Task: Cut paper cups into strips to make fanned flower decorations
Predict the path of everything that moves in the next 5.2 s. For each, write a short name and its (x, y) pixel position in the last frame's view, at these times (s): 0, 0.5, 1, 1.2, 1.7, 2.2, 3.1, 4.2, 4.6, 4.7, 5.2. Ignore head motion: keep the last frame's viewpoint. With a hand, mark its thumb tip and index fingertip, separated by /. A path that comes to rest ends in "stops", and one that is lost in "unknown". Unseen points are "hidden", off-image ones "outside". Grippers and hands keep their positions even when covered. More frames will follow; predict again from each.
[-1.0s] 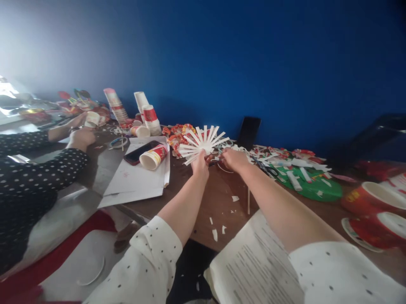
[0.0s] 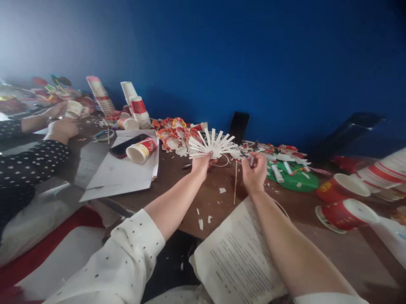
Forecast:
white fan-shaped paper cup cutout: (213, 147) (216, 165) (214, 164) (216, 165) (216, 167) (219, 167) (218, 167) (217, 166) (223, 153) stops
black and silver pen: (250, 159) (252, 156) (250, 159) (252, 156) (249, 159) (247, 161) (239, 171) (241, 170) (243, 162) (245, 161) (242, 159)
left hand: (214, 152)/(210, 151) (208, 193)/(210, 195) (217, 183)/(217, 180) (218, 185)/(221, 181) (220, 184)/(224, 178) (218, 185)/(226, 178) (217, 190)/(219, 181) (216, 184)/(219, 180) (220, 166)/(220, 168) (221, 167)/(221, 169) (222, 169)/(224, 168)
right hand: (246, 157)/(250, 154) (250, 156)/(251, 153) (246, 155)/(248, 154) (247, 155)/(248, 153) (245, 157)/(246, 158) (239, 158)/(244, 158) (230, 165)/(232, 163) (231, 162)/(230, 158) (236, 155)/(235, 153) (237, 155)/(236, 154) (231, 157)/(230, 157)

